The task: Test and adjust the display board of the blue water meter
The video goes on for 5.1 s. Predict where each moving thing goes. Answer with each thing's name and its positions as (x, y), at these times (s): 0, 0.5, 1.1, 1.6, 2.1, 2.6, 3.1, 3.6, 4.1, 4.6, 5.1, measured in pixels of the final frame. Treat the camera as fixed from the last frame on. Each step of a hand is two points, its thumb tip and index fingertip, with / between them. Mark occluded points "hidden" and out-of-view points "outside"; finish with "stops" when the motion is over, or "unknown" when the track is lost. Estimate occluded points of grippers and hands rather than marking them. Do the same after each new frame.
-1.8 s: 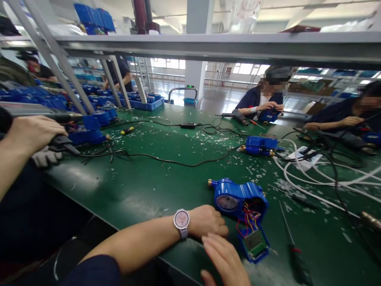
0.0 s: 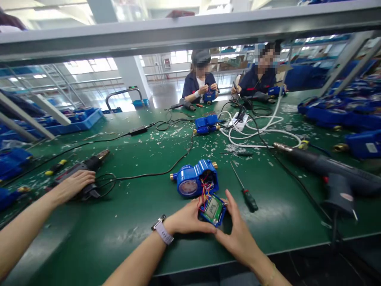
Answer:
long green-handled screwdriver: (244, 189) (244, 189) (246, 193) (239, 206) (234, 210) stops
left hand: (218, 233)/(219, 198) (214, 234)/(216, 199) (214, 227)/(215, 197) (221, 221)/(217, 200) (201, 199)/(206, 203) (210, 213)/(210, 199) (219, 221)/(213, 198) (209, 204)/(215, 200) (214, 213)/(214, 199) (215, 217)/(212, 198) (214, 218)/(212, 198)
right hand: (216, 222)/(227, 192) (239, 208)/(246, 188) (249, 197)/(248, 192) (229, 221)/(232, 202) (219, 219)/(227, 201) (218, 220)/(226, 199) (216, 222)/(224, 202) stops

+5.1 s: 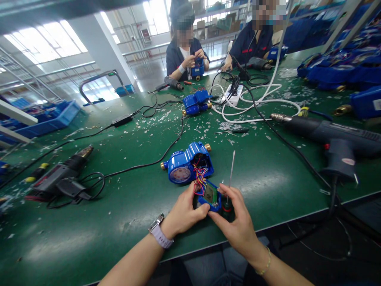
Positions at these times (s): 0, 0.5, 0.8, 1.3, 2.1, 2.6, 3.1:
display board in blue cover: (210, 195) (206, 197) (204, 198) stops
long green-handled screwdriver: (229, 191) (228, 192) (231, 191) (232, 190) (231, 192) (250, 183) (241, 186)
left hand: (210, 203)/(207, 183) (211, 216)/(206, 182) (210, 218)/(203, 178) (213, 225)/(206, 181) (208, 223)/(205, 181) stops
right hand: (213, 207)/(220, 187) (212, 211)/(219, 190) (221, 206)/(224, 187) (224, 201)/(225, 183) (227, 196)/(236, 174) (246, 191)/(248, 182) (242, 196)/(239, 184)

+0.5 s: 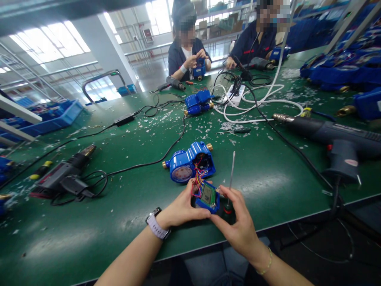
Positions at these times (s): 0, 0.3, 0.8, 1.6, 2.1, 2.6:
long green-handled screwdriver: (230, 191) (233, 191) (233, 189) (232, 191) (252, 182) (242, 185)
left hand: (212, 215)/(208, 181) (212, 217)/(205, 178) (215, 224)/(208, 180) (209, 222)/(207, 180) stops
right hand: (214, 210)/(221, 189) (223, 205)/(226, 186) (226, 200)/(227, 182) (229, 195)/(238, 173) (247, 191)/(250, 182) (244, 195)/(241, 183)

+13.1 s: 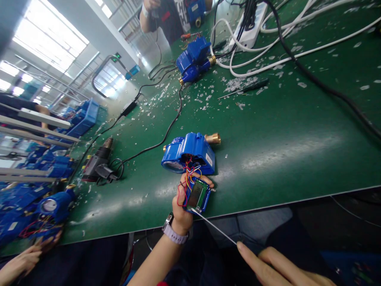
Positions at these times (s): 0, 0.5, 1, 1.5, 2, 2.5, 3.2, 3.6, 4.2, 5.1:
long green-handled screwdriver: hidden hidden hidden (299, 185) (295, 118) (292, 72) stops
small black screwdriver: (245, 89) (245, 89) (245, 89) (245, 89) (245, 89) (252, 86) (219, 224) (215, 220) (209, 220) (208, 223)

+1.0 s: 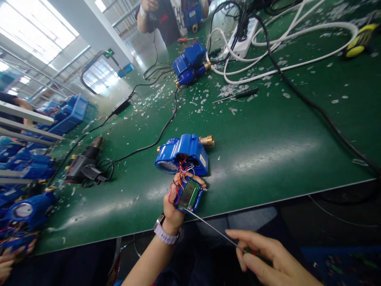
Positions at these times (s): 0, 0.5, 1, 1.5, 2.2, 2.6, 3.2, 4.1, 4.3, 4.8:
long green-handled screwdriver: hidden (282, 185) (280, 124) (278, 83) stops
small black screwdriver: (238, 96) (238, 96) (238, 96) (244, 93) (211, 222) (207, 219) (201, 219) (200, 223) (199, 223) (205, 220)

